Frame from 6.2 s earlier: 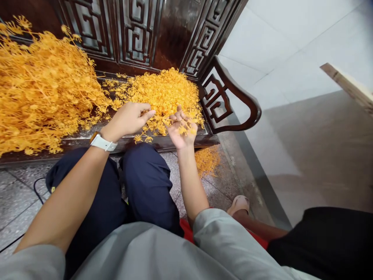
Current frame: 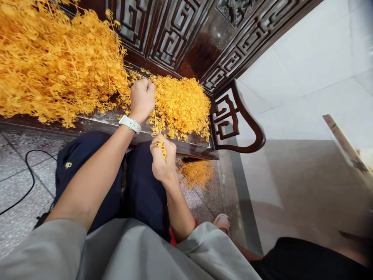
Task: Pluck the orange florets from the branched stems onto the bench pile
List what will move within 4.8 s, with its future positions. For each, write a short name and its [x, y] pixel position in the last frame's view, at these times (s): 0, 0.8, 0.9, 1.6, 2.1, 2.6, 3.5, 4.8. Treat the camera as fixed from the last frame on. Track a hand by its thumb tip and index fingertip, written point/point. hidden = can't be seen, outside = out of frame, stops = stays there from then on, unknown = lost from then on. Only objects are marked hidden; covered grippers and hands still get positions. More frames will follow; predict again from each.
branched orange floret stems: [153, 115] [156, 70] [138, 86] [157, 102] [145, 111] [127, 73] [151, 107] [164, 103]
left hand: [154, 82]/[155, 93] [133, 63]/[129, 72] [128, 62]/[125, 72] [161, 91]/[149, 95] [151, 77]/[138, 88] [116, 62]/[113, 67] [154, 95]/[147, 103] [168, 90]/[164, 92]
right hand: [153, 144]/[157, 154] [148, 200]/[163, 214] [176, 176]/[174, 187] [157, 120]/[157, 105] [157, 129]/[159, 138] [119, 257]/[134, 234] [168, 103]/[146, 113] [188, 107]/[185, 105]

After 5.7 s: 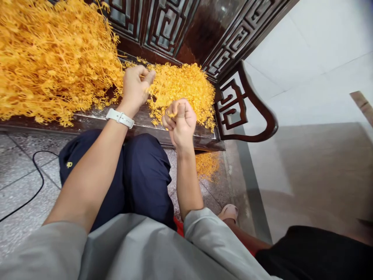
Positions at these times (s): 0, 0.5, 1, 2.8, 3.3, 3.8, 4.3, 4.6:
branched orange floret stems: [150, 87] [154, 91] [159, 93] [130, 85] [140, 73] [161, 84] [133, 85] [135, 128]
left hand: [158, 68]/[146, 81] [161, 70]/[151, 82] [164, 76]/[154, 87] [124, 64]/[119, 64] [132, 52]/[131, 67] [149, 56]/[153, 72] [112, 42]/[124, 68] [147, 71]/[146, 95]
right hand: [181, 100]/[172, 114] [196, 97]/[197, 93] [168, 97]/[168, 105] [172, 121]/[172, 132] [169, 97]/[161, 97] [156, 136]/[159, 151] [191, 105]/[185, 103] [184, 97]/[175, 99]

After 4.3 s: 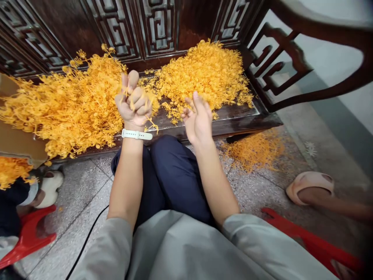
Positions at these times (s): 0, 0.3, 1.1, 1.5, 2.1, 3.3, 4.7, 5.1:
branched orange floret stems: [140, 101] [153, 135] [182, 119] [179, 110] [164, 105] [158, 93] [149, 102] [141, 95]
left hand: [116, 79]/[128, 93] [147, 84]/[152, 104] [174, 108]/[168, 112] [167, 87]/[161, 102] [144, 83]/[151, 100] [147, 86]/[146, 91] [139, 84]/[139, 93] [128, 82]/[132, 91]
right hand: [195, 94]/[191, 94] [184, 90]/[179, 95] [190, 128]/[196, 126] [193, 107]/[187, 110] [178, 100]/[174, 106] [172, 116]/[179, 128] [171, 112]/[172, 112] [160, 151]/[160, 155]

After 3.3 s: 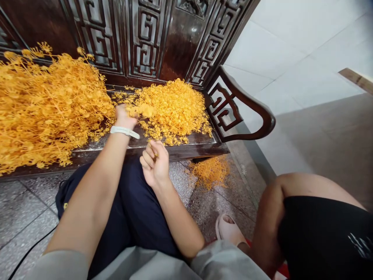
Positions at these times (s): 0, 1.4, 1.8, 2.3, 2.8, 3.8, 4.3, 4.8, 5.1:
branched orange floret stems: [138, 110] [128, 119] [119, 109] [130, 102] [141, 121] [139, 136] [150, 138] [130, 108] [139, 124]
left hand: [127, 101]/[125, 105] [118, 97]/[117, 107] [106, 92]/[109, 103] [120, 83]/[122, 104] [137, 95]/[132, 105] unknown
right hand: [152, 140]/[158, 151] [151, 134]/[151, 134] [137, 180]/[136, 184] [163, 115]/[155, 118] [147, 126]/[150, 120] [147, 142]/[143, 143] [154, 147]/[151, 156] [166, 157]/[163, 170] [140, 129]/[143, 129]

